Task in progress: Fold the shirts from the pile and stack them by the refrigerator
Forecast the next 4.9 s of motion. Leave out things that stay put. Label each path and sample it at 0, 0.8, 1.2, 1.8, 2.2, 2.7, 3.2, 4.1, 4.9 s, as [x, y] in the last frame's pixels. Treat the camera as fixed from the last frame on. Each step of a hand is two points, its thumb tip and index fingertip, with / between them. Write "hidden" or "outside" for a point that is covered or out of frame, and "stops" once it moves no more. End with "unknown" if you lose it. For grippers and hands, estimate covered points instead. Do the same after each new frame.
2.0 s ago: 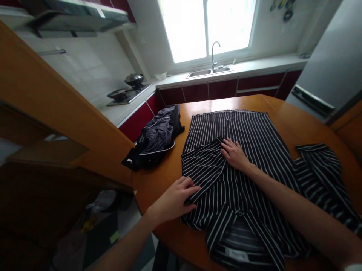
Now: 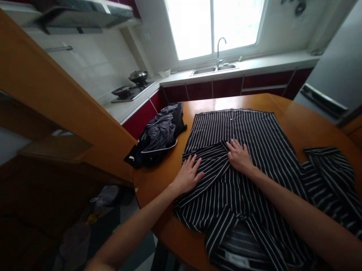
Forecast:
black shirt with white stripes: [240, 177] [238, 175] [236, 173] [232, 169] [234, 171] [233, 172] stops
left hand: [203, 172]/[201, 159] [198, 153]/[194, 144] [208, 162]/[209, 149] [210, 167]/[215, 155] [211, 166]/[215, 155] [211, 166]/[215, 154] [231, 144]/[229, 139] [246, 149]/[249, 144] [231, 150]/[236, 145]
right hand: [230, 151]/[226, 142] [219, 157]/[218, 147] [219, 157]/[218, 147] [267, 138]/[264, 132] [310, 156]/[317, 150] [319, 153]/[313, 151] [250, 155]/[245, 154] [291, 152]/[288, 154] [294, 185]/[285, 167]

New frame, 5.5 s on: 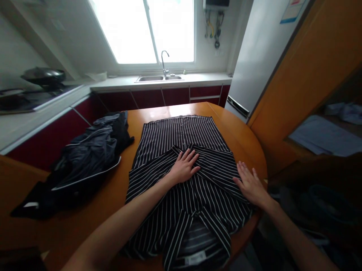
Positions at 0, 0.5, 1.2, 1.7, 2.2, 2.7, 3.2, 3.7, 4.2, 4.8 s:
left hand: [200, 168]/[199, 155] [199, 166]/[200, 155] [199, 166]/[200, 155] [149, 160]/[156, 151] [147, 219]/[151, 199] [146, 217]/[149, 197] [149, 183]/[149, 169] [151, 178]/[150, 166] [133, 172]/[130, 162] [140, 177]/[138, 169]
right hand: [235, 176]/[237, 161] [222, 157]/[224, 149] [240, 184]/[237, 168] [243, 162]/[237, 152] [232, 165]/[231, 155] [238, 189]/[234, 173] [228, 163]/[227, 151] [221, 160]/[222, 151] [231, 153]/[230, 148] [231, 153]/[229, 149]

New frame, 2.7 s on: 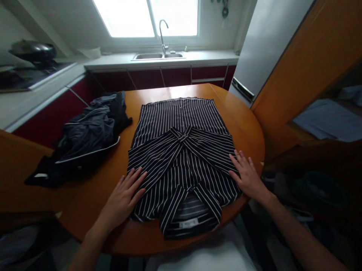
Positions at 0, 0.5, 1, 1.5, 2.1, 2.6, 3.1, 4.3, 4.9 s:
left hand: [144, 190]/[147, 173] [146, 161]/[146, 148] [149, 157]/[148, 146] [130, 150]/[127, 141] [138, 156]/[136, 149] [129, 151]/[129, 152] [129, 151]/[130, 154] [146, 156]/[143, 145] [167, 176]/[173, 161]
right hand: [232, 169]/[230, 154] [225, 145]/[225, 133] [219, 143]/[221, 134] [229, 136]/[229, 131] [229, 136]/[228, 132] [238, 136]/[234, 133] [237, 137]/[235, 135] [236, 136]/[233, 134] [238, 132]/[233, 134]

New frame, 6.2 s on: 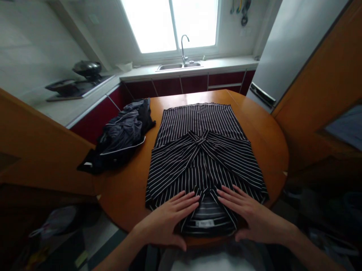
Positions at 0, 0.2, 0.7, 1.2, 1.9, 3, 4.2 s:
black shirt with white stripes: [203, 160] [203, 160] [202, 159] [202, 153] stops
left hand: [188, 251]/[202, 204] [187, 237]/[201, 204] [183, 216]/[197, 205] [183, 184]/[186, 178] [199, 196]/[204, 178] [186, 207]/[193, 189] [206, 199]/[207, 177]
right hand: [238, 235]/[218, 199] [240, 222]/[217, 201] [236, 209]/[224, 205] [227, 180]/[222, 169] [220, 187]/[211, 175] [234, 204]/[228, 183] [211, 196]/[204, 178]

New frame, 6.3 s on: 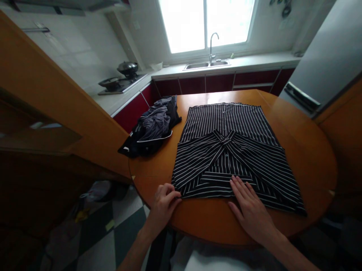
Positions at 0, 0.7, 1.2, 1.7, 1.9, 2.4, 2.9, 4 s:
left hand: [180, 197]/[181, 197] [167, 190]/[168, 189] [194, 189]/[203, 178] [202, 189]/[213, 182] [224, 199]/[232, 184] [224, 200]/[232, 183] [181, 195]/[197, 186] [179, 191]/[191, 193]
right hand: [232, 201]/[230, 181] [232, 200]/[230, 180] [233, 199]/[229, 179] [231, 199]/[231, 176] [231, 197]/[233, 175] [239, 196]/[235, 177] [280, 206]/[273, 183] [294, 204]/[276, 199]

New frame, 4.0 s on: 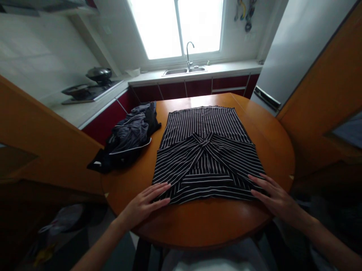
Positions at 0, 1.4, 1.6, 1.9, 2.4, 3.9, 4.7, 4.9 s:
black shirt with white stripes: [206, 154] [206, 147] [205, 143] [204, 138] [203, 138] [202, 132] stops
left hand: [158, 203]/[171, 202] [168, 180]/[175, 178] unknown
right hand: [264, 194]/[248, 193] [252, 178]/[243, 178] [248, 162]/[242, 164] [239, 145]/[239, 144] [231, 140]/[233, 143] [227, 121]/[227, 123] [215, 131]/[218, 125] [229, 128]/[231, 122]

